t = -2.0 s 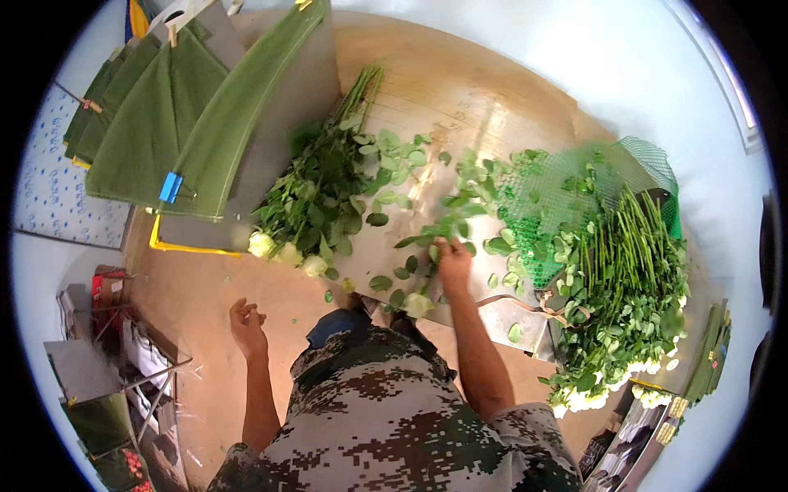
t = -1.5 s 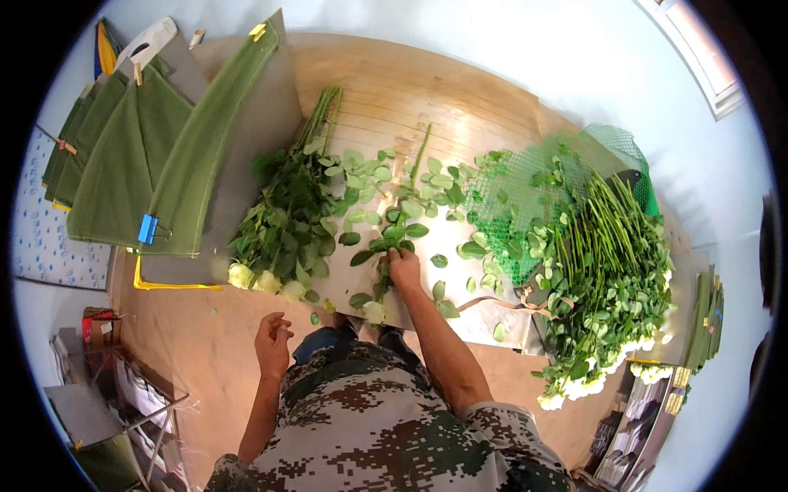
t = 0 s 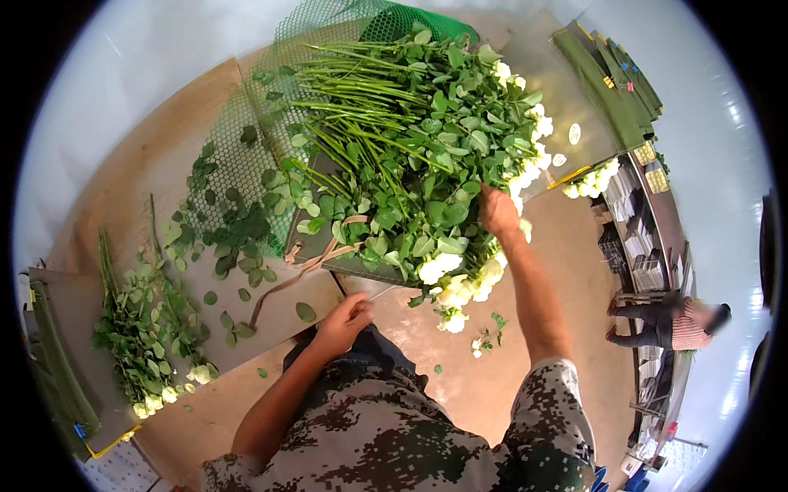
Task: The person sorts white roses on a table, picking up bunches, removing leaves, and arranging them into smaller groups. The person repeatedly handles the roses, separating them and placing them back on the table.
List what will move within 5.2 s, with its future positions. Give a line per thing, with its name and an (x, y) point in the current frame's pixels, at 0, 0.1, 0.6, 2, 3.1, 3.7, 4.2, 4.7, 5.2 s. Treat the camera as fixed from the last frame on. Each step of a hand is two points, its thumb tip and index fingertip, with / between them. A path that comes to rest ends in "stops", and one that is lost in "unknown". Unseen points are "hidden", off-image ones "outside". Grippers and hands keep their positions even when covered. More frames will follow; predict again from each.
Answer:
large bunch of white roses: (412, 215) (413, 210) (404, 201) (401, 265) (196, 277) (192, 270) (177, 275) (154, 299) (154, 299)
left hand: (366, 312)/(367, 299) (391, 271)/(388, 264) (418, 240)/(415, 258) (445, 306)/(462, 312) (186, 290)/(174, 286) (183, 281)/(181, 269) (185, 308)/(182, 297) (168, 343)/(170, 330) (190, 348)/(188, 341)
right hand: (484, 197)/(479, 187) (468, 208)/(467, 196) (428, 228)/(445, 219) (452, 292)/(486, 261) (253, 243)/(253, 237) (274, 206)/(287, 188) (205, 260)/(216, 242) (195, 291)/(201, 266) (193, 346)/(178, 316)

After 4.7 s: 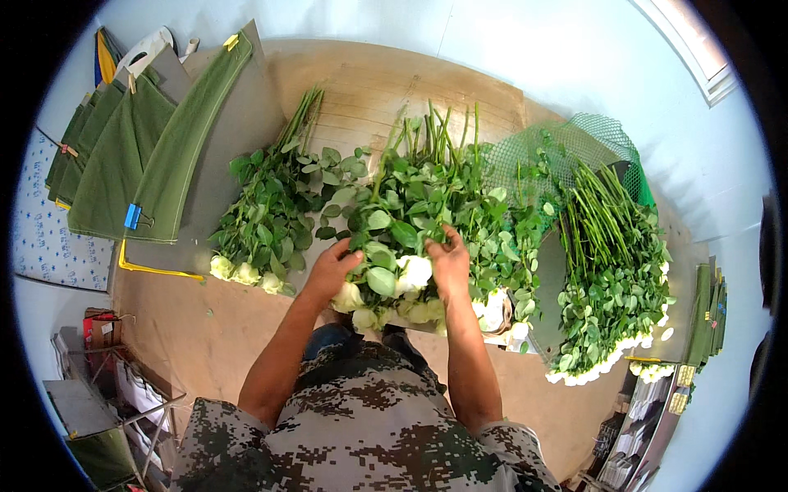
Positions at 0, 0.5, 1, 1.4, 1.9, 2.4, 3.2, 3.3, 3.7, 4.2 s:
small bunch of white roses: (382, 240) (354, 241) (352, 227) (347, 232) (349, 235) (366, 246) (359, 226) (352, 229) (342, 227) (350, 225)
left hand: (360, 252)/(363, 241) (336, 264)/(331, 255) (340, 258)/(340, 252) (333, 266)/(332, 254) (335, 266)/(335, 258) (361, 279)/(361, 274) (351, 279)/(347, 274) (341, 278)/(336, 275) (337, 273)/(334, 268) (347, 274)/(341, 279)
right hand: (435, 241)/(447, 228) (370, 274)/(381, 239) (331, 272)/(340, 257) (440, 253)/(453, 245) (490, 261)/(486, 254) (369, 256)/(378, 253) (376, 249)/(378, 239) (417, 243)/(423, 234) (449, 256)/(456, 248) (444, 252)/(444, 248)

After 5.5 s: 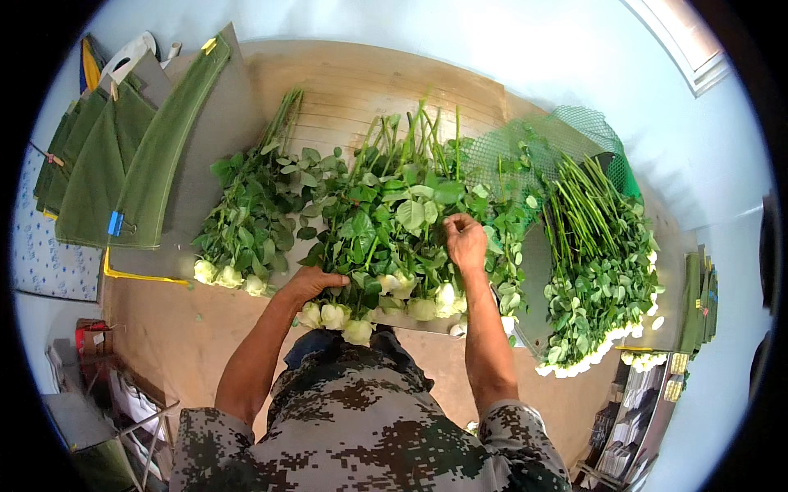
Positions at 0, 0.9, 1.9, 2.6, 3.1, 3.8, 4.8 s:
small bunch of white roses: (355, 234) (347, 234) (285, 229) (117, 169) hidden hidden hidden
single white rose: hidden hidden (420, 221) (488, 226) (507, 239) (457, 238) (332, 216)
left hand: (346, 281)/(342, 280) (340, 267)/(326, 268) (274, 290)/(273, 271) (120, 221)/(105, 198) (85, 304)/(79, 301) (359, 286)/(351, 274) (321, 265)/(307, 251)
right hand: (446, 223)/(448, 225) (434, 195)/(418, 192) (429, 217)/(420, 204) (500, 230)/(486, 229) (514, 243)/(507, 235) (483, 216)/(469, 208) (338, 237)/(345, 228)

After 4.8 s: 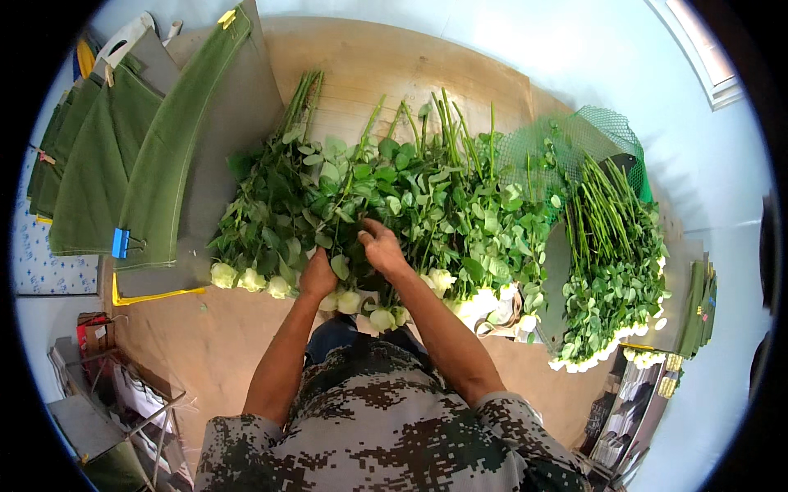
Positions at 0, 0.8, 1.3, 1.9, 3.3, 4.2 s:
small bunch of white roses: (357, 221) (360, 222) (366, 219) (368, 220) (321, 236) (344, 210)
left hand: (346, 262)/(329, 246) (347, 262)/(332, 234) (356, 267)/(330, 237) (351, 274)/(329, 237) (290, 295)/(290, 280) (340, 277)/(335, 248)
right hand: (365, 233)/(370, 222) (383, 232)/(402, 221) (381, 231)/(398, 217) (403, 217)/(409, 212) (444, 198)/(440, 198) (474, 266)/(480, 257)

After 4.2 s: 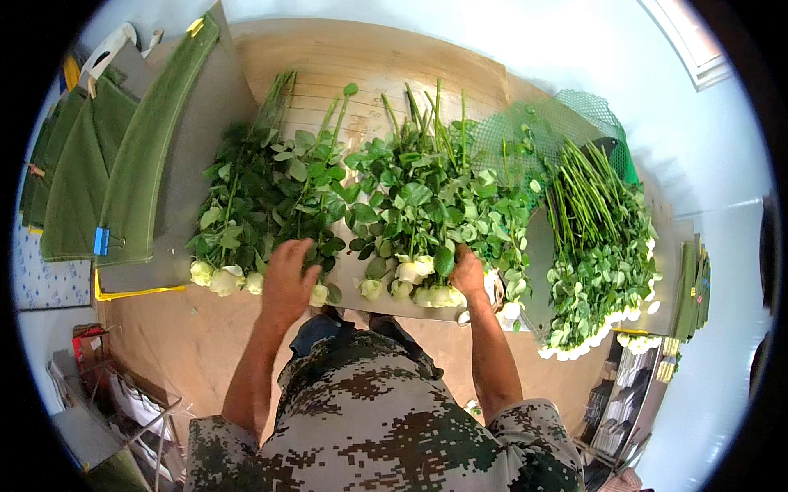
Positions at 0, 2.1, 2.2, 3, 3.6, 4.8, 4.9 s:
few long-stemmed white roses: hidden (308, 208) (306, 210) (248, 241) (243, 245) (158, 318) (163, 325)
large-bloomed white rose: (419, 215) (419, 215) (419, 215) (379, 211) (426, 180) (227, 198) (224, 209)
left hand: (312, 268)/(306, 241) (322, 241)/(322, 243) (318, 242)/(318, 244) (261, 283)/(263, 284) (258, 295)/(261, 292) (197, 367)/(198, 366) (202, 376)/(203, 375)
right hand: (452, 255)/(458, 246) (440, 240)/(446, 236) (441, 239)/(447, 235) (372, 232)/(386, 226) (435, 159)/(436, 176) (236, 193)/(243, 204) (230, 199)/(238, 211)

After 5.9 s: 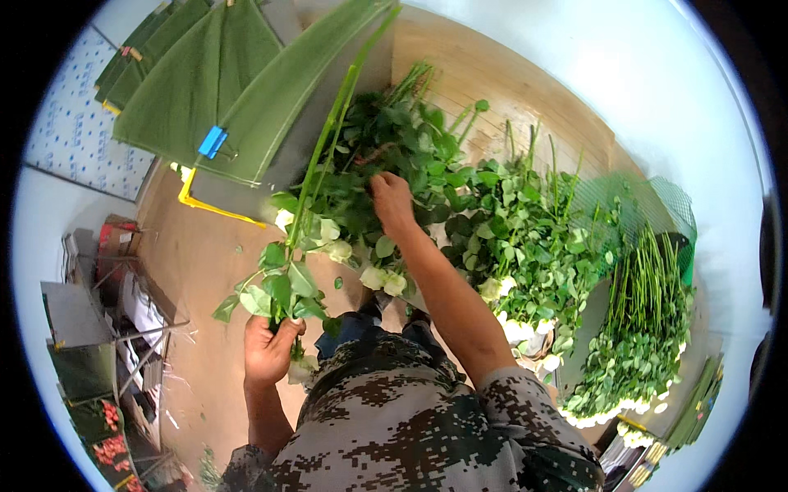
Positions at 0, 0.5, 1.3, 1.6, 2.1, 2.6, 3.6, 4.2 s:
few long-stemmed white roses: (289, 252) (300, 252) (303, 243) (393, 217) (424, 211) (406, 197) (404, 196) (383, 195)
large-bloomed white rose: (357, 172) (383, 192) (369, 178) stops
left hand: (298, 313)/(299, 319) (304, 312)/(305, 315) (315, 301)/(317, 299) (391, 264)/(389, 265) (460, 249)/(448, 243) (443, 248)/(437, 241) (432, 246)/(429, 238) (480, 261)/(467, 248)
right hand: (373, 179)/(373, 188) (380, 202)/(384, 217) (405, 183)/(415, 179) (505, 244)/(517, 237) (529, 246)/(536, 239) (495, 253)/(508, 245) (491, 260)/(510, 247) (502, 271)/(505, 261)

